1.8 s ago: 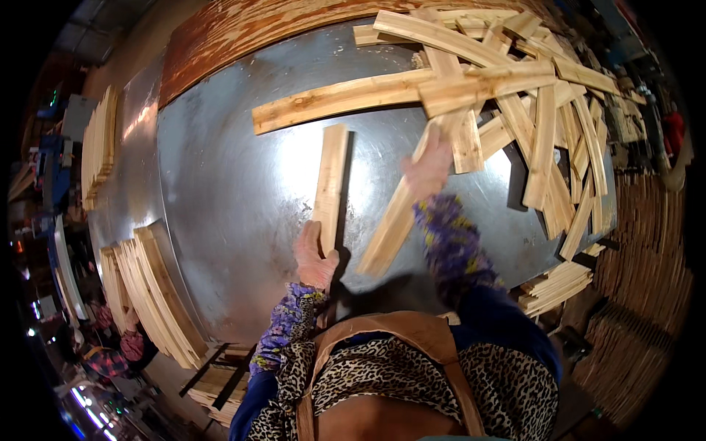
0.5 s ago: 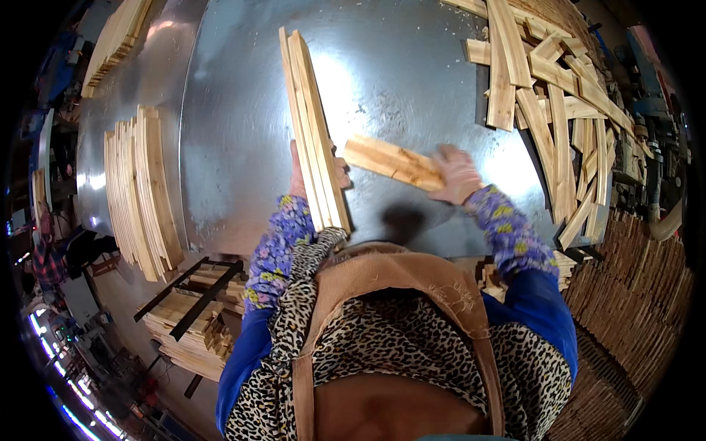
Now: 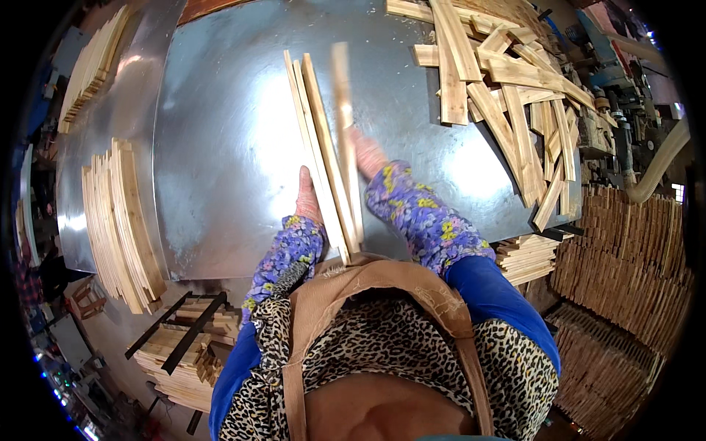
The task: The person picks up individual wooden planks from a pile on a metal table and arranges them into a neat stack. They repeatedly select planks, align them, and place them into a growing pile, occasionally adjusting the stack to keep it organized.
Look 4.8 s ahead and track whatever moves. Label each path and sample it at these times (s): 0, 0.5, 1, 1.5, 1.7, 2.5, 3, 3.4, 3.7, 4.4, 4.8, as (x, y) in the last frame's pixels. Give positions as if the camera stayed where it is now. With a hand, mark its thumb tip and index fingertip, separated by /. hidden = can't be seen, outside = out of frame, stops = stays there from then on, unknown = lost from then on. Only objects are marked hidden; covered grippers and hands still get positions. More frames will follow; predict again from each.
pale wooden plank: (313, 154) (322, 140) (319, 137) (314, 119) (300, 109) stops
pale wooden plank: (322, 157) (331, 140) (328, 137) (317, 114) (312, 104) (312, 104) (312, 104) (312, 104) hidden hidden hidden
knotty wooden plank: (332, 154) (337, 135) (336, 135) (324, 118) (319, 112) (319, 112) hidden hidden hidden hidden hidden
knotty wooden plank: (346, 143) (344, 132) (342, 135) (330, 120) (326, 114) (326, 114) hidden hidden hidden hidden hidden
pale wooden plank: (451, 68) (441, 57) (332, 113) (332, 113) (332, 113) (332, 113) hidden hidden hidden hidden hidden
wide tan wooden plank: (541, 79) (541, 79) (460, 95) (392, 108) (339, 113) (339, 113) (339, 113) (339, 113) hidden hidden hidden
long pale wooden plank: (456, 31) (456, 31) (456, 31) (456, 31) (456, 31) (436, 16) (440, 40) (409, 121) (353, 127) stops
tan wooden plank: hidden hidden hidden (506, 59) (506, 59) (506, 59) (506, 59) (506, 59) (506, 59) (493, 80) (464, 69)
left hand: (296, 165)/(331, 170) (304, 150)/(342, 152) (314, 150)/(340, 145) (341, 175)/(296, 152) (347, 188)/(306, 161) (339, 199)/(305, 170) (325, 191)/(292, 175) (339, 185)/(305, 156) (337, 193)/(304, 161) stops
right hand: (345, 126)/(344, 135) (435, 114)/(452, 94) (441, 124)/(443, 118) (383, 144)/(385, 132) (357, 148)/(354, 133) (436, 21)/(451, 13) (430, 67)/(443, 49) (395, 147)/(401, 127) (406, 131)/(410, 132) (457, 89)/(453, 95) (433, 105)/(429, 104)

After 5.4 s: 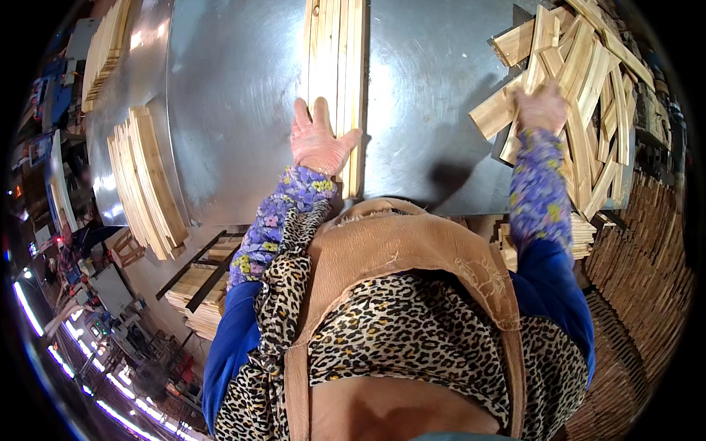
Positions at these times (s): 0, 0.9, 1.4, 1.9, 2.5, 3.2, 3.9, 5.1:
pale wooden plank: (541, 94) (396, 98) (377, 106) (377, 106) hidden hidden hidden hidden
wide pale wooden plank: hidden hidden (435, 87) (440, 62) (385, 79) (347, 91) (347, 91) hidden
tan wooden plank: hidden hidden (416, 71) (313, 162) (303, 97) (288, 117) (272, 139) (272, 139)
pale wooden plank: hidden hidden hidden (567, 160) (567, 160) (564, 152) (423, 65) (344, 96)
tan wooden plank: hidden (580, 125) (580, 125) (580, 125) (580, 125) (580, 125) (570, 99) (362, 101)
left hand: (355, 136)/(314, 102) (370, 116)/(349, 88) (369, 81)/(379, 46) (289, 160)/(284, 144) (306, 120)/(304, 114) (316, 115)/(296, 106) (410, 125)/(387, 119) (376, 150)/(344, 128)
right hand: (513, 91)/(537, 85) (380, 149)/(394, 124) (462, 163)/(451, 130) (464, 126)/(453, 109) (375, 142)/(390, 118) (556, 164)/(563, 146) (560, 136)/(574, 119) (516, 132)/(538, 125)

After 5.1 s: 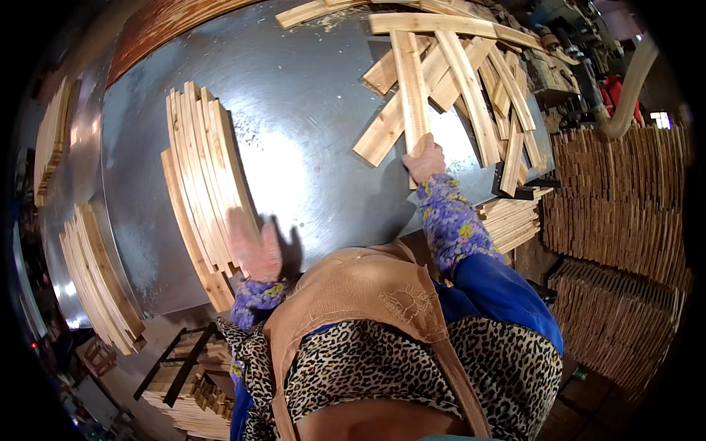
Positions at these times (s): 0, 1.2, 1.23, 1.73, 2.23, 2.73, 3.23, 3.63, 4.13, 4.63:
wide pale wooden plank: (413, 101) (325, 142) (315, 143) (229, 180) (229, 180) hidden hidden hidden hidden hidden
knotty wooden plank: (436, 24) (436, 24) (436, 24) (456, 37) (341, 119) (237, 152) (233, 161) hidden hidden hidden
wide tan wooden plank: hidden (506, 19) (506, 19) (506, 19) (359, 59) (289, 109) (244, 157) (234, 162) stops
long pale wooden plank: hidden hidden hidden hidden hidden (434, 48) (434, 48) (434, 48) (393, 45) (280, 148)
long pale wooden plank: (403, 108) (403, 108) (403, 108) (403, 108) (403, 108) (403, 108) (403, 108) (403, 108) (403, 108) (333, 118)
left hand: (261, 221)/(233, 209) (325, 170)/(310, 177) (315, 177)/(298, 182) (250, 232)/(219, 220) (340, 146)/(330, 151) (256, 213)/(232, 207) (263, 206)/(237, 195) (401, 133)/(388, 98) (354, 139)/(330, 104) (296, 188)/(282, 173)
right hand: (399, 155)/(420, 139) (358, 149)/(353, 153) (369, 140)/(360, 140) (439, 39)/(431, 45) (367, 149)/(357, 153) (287, 92)/(286, 89) (315, 162)/(314, 165) (438, 96)/(440, 100) (378, 80)/(378, 85) (329, 110)/(333, 102)

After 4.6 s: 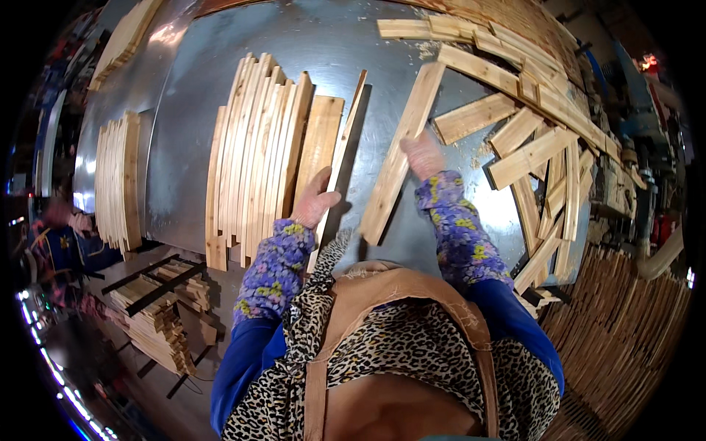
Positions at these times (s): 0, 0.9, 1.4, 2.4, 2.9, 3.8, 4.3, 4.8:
knotty wooden plank: (316, 154) (314, 183) (311, 172) hidden hidden hidden hidden hidden
long pale wooden plank: (340, 160) (162, 221) (204, 190) (184, 151) (219, 165) (207, 179) stops
long pale wooden plank: (402, 149) (339, 180) (339, 171) (333, 178) (333, 178) hidden hidden hidden
knotty tan wooden plank: hidden hidden (397, 76) (397, 76) (292, 22) (304, 70) stops
tan wooden plank: hidden hidden hidden (378, 51) (378, 51) (224, 37) (194, 46) (194, 46)
knotty tan wooden plank: hidden hidden hidden hidden hidden (366, 53) (324, 89) (320, 135)
left hand: (339, 197)/(332, 174) (176, 212)/(178, 204) (212, 156)/(226, 152) (183, 191)/(181, 186) (214, 212)/(206, 199) (335, 140)/(331, 134) (328, 136)/(318, 124) (318, 204)/(311, 199)
right hand: (401, 140)/(409, 132) (339, 164)/(326, 168) (320, 160)/(337, 155) (301, 175)/(314, 160) (322, 60)/(345, 56) (378, 81)/(385, 54) (347, 126)/(354, 117) (371, 190)/(380, 174)

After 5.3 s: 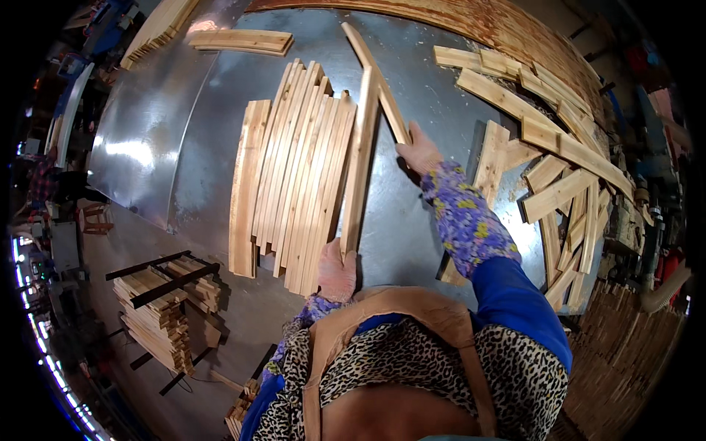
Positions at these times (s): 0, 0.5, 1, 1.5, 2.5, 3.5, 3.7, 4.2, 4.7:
knotty tan wooden plank: (381, 88) (344, 168) (336, 180) (336, 180) hidden hidden hidden hidden hidden
knotty tan wooden plank: (359, 165) (333, 178) hidden hidden hidden hidden hidden hidden hidden
knotty pale wooden plank: (485, 182) (485, 182) (468, 191) (424, 184) (369, 178) (347, 159) hidden hidden hidden
long tan wooden plank: (568, 149) (568, 149) (568, 149) (524, 100) (418, 175) (365, 162) (365, 162) hidden hidden
tan wooden plank: hidden hidden (613, 161) (613, 161) (613, 161) (485, 121) (466, 127) (375, 159) (357, 158)
wide tan wooden plank: hidden hidden hidden hidden hidden (591, 155) (591, 155) (591, 155) (497, 110)
left hand: (349, 253)/(339, 240) (347, 236)/(337, 211) (420, 223)/(415, 212) (413, 208)/(401, 208) (371, 224)/(367, 202) (356, 234)/(341, 199) (361, 232)/(344, 200) (359, 231)/(351, 201) (426, 190)/(417, 153)
right hand: (400, 151)/(409, 130) (381, 238)/(388, 215) (454, 208)/(481, 193) (487, 136)/(482, 106) (420, 168)/(419, 158) (491, 168)/(510, 142) (475, 176)/(483, 163) (436, 148)/(435, 145) (486, 138)/(476, 142)

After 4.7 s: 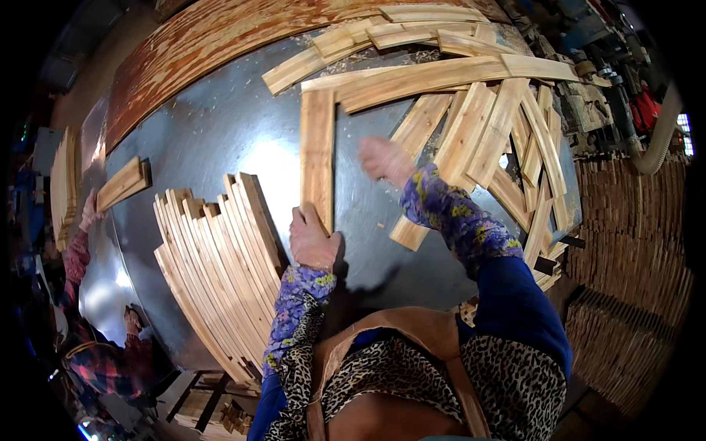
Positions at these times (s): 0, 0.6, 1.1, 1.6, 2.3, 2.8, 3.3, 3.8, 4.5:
wide tan wooden plank: (318, 165) (277, 217) (327, 253) (317, 256) (277, 256) hidden hidden hidden hidden
wide tan wooden plank: (425, 80) (377, 148) (363, 221) (310, 245) (284, 253) hidden hidden hidden hidden
pale wooden plank: (359, 79) (370, 151) (378, 217) (373, 217) (288, 258) hidden hidden hidden hidden
tan wooden plank: hidden hidden (433, 193) (433, 193) (415, 170) (310, 254) (237, 283) (237, 283) hidden
wide pale wooden plank: hidden (413, 107) (413, 107) (413, 107) (413, 107) (413, 107) (336, 114) (313, 221) (245, 276)
long tan wooden plank: hidden hidden hidden hidden hidden (450, 133) (450, 133) (450, 133) (312, 250)
left hand: (335, 235)/(304, 206) (301, 257)/(283, 233) (345, 262)/(332, 243) (312, 256)/(321, 247) (336, 291)/(324, 276) (320, 289)/(309, 282) (295, 314)/(280, 307) (331, 262)/(333, 245) (342, 297)/(306, 278)
right hand: (366, 138)/(361, 145) (402, 112)/(395, 113) (351, 214)/(359, 197) (379, 231)/(390, 196) (425, 202)/(427, 167) (360, 211)/(355, 172) (394, 127)/(369, 83) (291, 154)/(293, 125) (329, 187)/(332, 144)

